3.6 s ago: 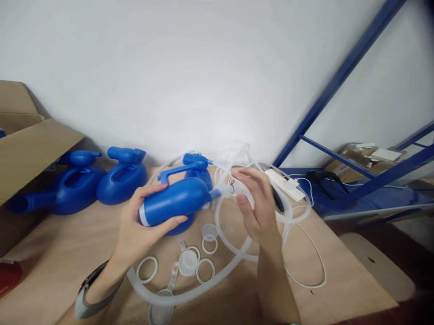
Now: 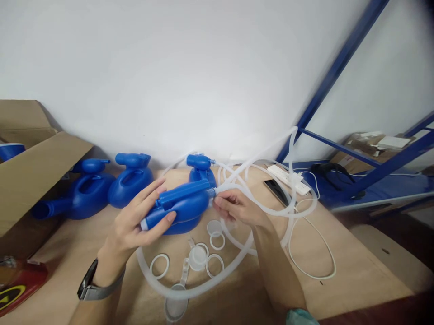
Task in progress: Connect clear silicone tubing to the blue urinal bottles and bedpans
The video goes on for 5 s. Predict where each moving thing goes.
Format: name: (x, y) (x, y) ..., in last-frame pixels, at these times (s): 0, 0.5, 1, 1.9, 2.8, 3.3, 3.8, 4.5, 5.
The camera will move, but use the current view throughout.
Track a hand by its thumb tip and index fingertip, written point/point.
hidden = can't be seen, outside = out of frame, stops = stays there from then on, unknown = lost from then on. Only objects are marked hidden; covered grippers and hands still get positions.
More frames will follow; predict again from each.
blue urinal receiver cup with white rim: (182, 206) (192, 200) (175, 192) (164, 188) (167, 190) (167, 186) (164, 191) (235, 237) (233, 223)
clear silicone tubing: (252, 196) (255, 196) (246, 195) (239, 180) (239, 189) (240, 190) (239, 185) (308, 258) (311, 251)
clear lid with strap: (198, 257) (198, 257) (198, 257) (198, 257) (198, 257) (198, 257) (198, 257) (198, 257) (203, 249)
left hand: (166, 208)/(167, 192) (169, 202)/(186, 204) (157, 202)/(163, 200) (147, 196)/(149, 191) (145, 198)/(157, 190) (147, 194)/(157, 184) (158, 203)/(153, 179) (195, 273)/(201, 241) (200, 258)/(204, 243)
right hand: (214, 197)/(222, 214) (217, 196)/(221, 210) (207, 178)/(206, 180) (200, 177)/(195, 186) (195, 187)/(209, 203) (195, 181)/(198, 201) (218, 197)/(220, 197) (236, 247)/(231, 221) (232, 234)/(233, 209)

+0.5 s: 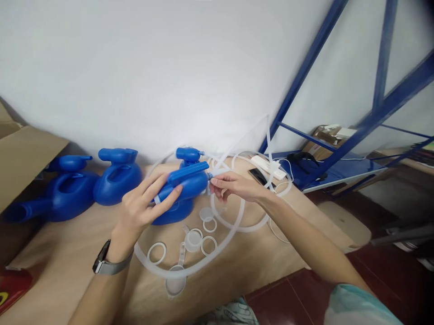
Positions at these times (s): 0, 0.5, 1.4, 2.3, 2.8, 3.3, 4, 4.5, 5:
blue urinal receiver cup with white rim: (185, 186) (169, 179) (158, 176) (161, 178) (161, 175) (159, 178) (226, 217) (223, 205) (218, 216)
clear silicone tubing: (241, 176) (233, 176) (226, 164) (227, 172) (228, 173) (227, 168) (283, 223) (285, 217) (281, 217)
clear lid with strap: (193, 240) (193, 240) (193, 240) (193, 240) (193, 240) (193, 240) (193, 240) (197, 233) (197, 219)
left hand: (163, 190)/(181, 189) (152, 190)/(159, 186) (140, 186)/(145, 178) (139, 187)/(153, 176) (141, 185)/(152, 171) (153, 191)/(147, 167) (192, 253)/(195, 226) (195, 241)/(198, 228) (195, 232)/(196, 206)
right hand: (209, 179)/(212, 193) (199, 164)/(198, 168) (193, 163)/(187, 173) (188, 172)/(201, 187) (188, 168)/(191, 187) (209, 180)/(211, 181) (226, 225)/(222, 204) (223, 215)/(223, 193) (219, 225)/(218, 204)

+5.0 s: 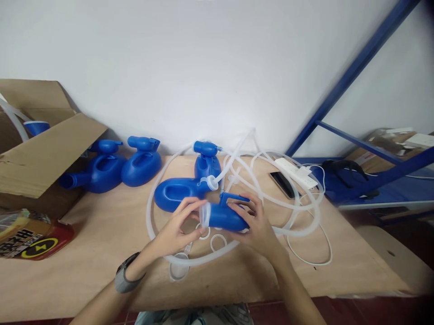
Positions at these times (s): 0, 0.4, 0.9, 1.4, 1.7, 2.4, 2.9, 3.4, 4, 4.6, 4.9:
blue urinal receiver cup with white rim: (227, 216) (230, 227) (226, 249) (227, 266) (227, 229) (219, 221) (214, 222) (214, 222) (214, 224) stops
clear silicone tubing: (302, 233) (304, 241) (303, 238) (303, 245) (301, 242) (296, 238) (296, 237) (296, 236) (296, 237) stops
clear lid with strap: (205, 215) (208, 224) (203, 249) (201, 267) (208, 225) (197, 215) hidden hidden hidden hidden (198, 224)
left hand: (201, 227)/(206, 202) (199, 232)/(212, 225) (204, 299)/(204, 302) (211, 247)/(219, 236) (210, 240)/(222, 222) (209, 203)/(213, 206) (210, 203)/(207, 209) (210, 205)/(207, 206) (210, 209)/(207, 205) (210, 220)/(215, 205) (199, 211)/(203, 204)
right hand: (227, 225)/(228, 204) (225, 239)/(227, 212) (226, 287)/(212, 232) (220, 301)/(213, 241) (221, 238)/(221, 213) (213, 227)/(217, 206) (216, 231)/(216, 211) (216, 231)/(216, 211) (216, 230)/(216, 212) (219, 230)/(215, 211) (218, 229)/(219, 211)

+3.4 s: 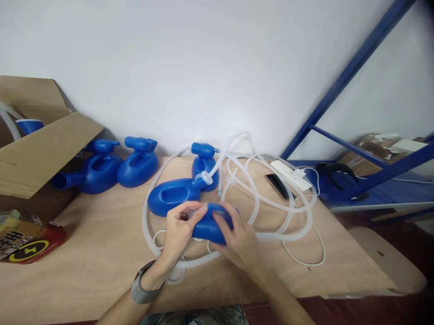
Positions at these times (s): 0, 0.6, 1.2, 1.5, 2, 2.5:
blue urinal receiver cup with white rim: (211, 223) (211, 225) (214, 225) (214, 224) (156, 208) (145, 166)
clear silicone tubing: (290, 237) (290, 237) (290, 239) (289, 240) (235, 242) (214, 294)
clear lid with strap: hidden hidden hidden (195, 224) (124, 201) (135, 150)
left hand: (207, 206)/(204, 207) (206, 210)/(204, 206) (206, 221)/(212, 206) (196, 212)/(200, 205) (133, 204)/(136, 184) (144, 146)/(139, 147)
right hand: (213, 232)/(212, 212) (213, 231)/(213, 213) (215, 231)/(212, 212) (215, 230)/(216, 212) (232, 248)/(229, 222) (253, 275)/(234, 261)

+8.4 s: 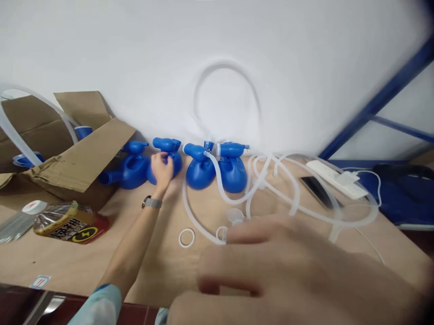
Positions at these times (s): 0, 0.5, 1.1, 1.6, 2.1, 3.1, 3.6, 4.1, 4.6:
blue urinal bottle with open neck: (166, 168) (167, 174) (147, 262) (155, 286) (145, 263) (175, 254) (178, 253) (176, 251) (174, 247)
blue urinal receiver cup: (166, 144) (166, 148) (158, 214) (163, 243) (152, 234) (188, 235) stops
white plastic ring: (186, 237) (186, 237) (186, 237) (186, 237) (194, 240) (217, 236) (219, 235) (214, 232) hidden
left hand: (169, 159)/(167, 155) (165, 155)/(162, 153) (141, 233)/(143, 221) (150, 266)/(150, 255) (136, 251)/(142, 239) (174, 245)/(177, 235) (178, 246)/(179, 236) (176, 247)/(180, 235) (176, 250)/(180, 235)

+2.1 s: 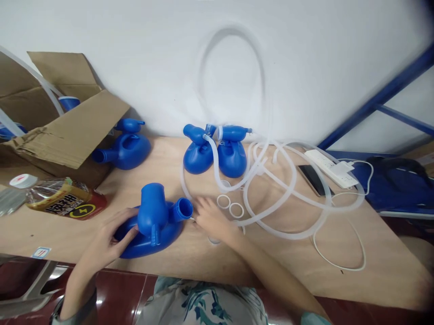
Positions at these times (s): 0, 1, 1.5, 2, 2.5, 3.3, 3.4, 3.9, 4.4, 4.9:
blue urinal bottle with open neck: (148, 235) (178, 227) (180, 227) (178, 225) (175, 221) (173, 211) (173, 212) (178, 218) (186, 250) (197, 262)
blue urinal receiver cup: (153, 210) (188, 212) (191, 212) (191, 212) (190, 213) (192, 206) (192, 206) (196, 207) (192, 202) (197, 179)
white plastic ring: (194, 217) (220, 212) (222, 211) (218, 208) hidden hidden hidden hidden hidden hidden
left hand: (137, 225)/(143, 214) (174, 220)/(178, 211) (178, 221)/(180, 212) (177, 222)/(181, 212) (177, 225)/(180, 212) (175, 217)/(180, 214) (175, 219)/(180, 216) (178, 226)/(182, 210) (186, 215)/(182, 187) (191, 205)/(180, 172)
right hand: (192, 221)/(189, 212) (222, 224)/(214, 206) (223, 224)/(215, 213) (212, 239)/(205, 199) (216, 263)/(197, 246) (211, 248)/(200, 257) (208, 246)/(193, 254) (191, 213)/(186, 181) (193, 206)/(192, 172) (190, 201)/(206, 158)

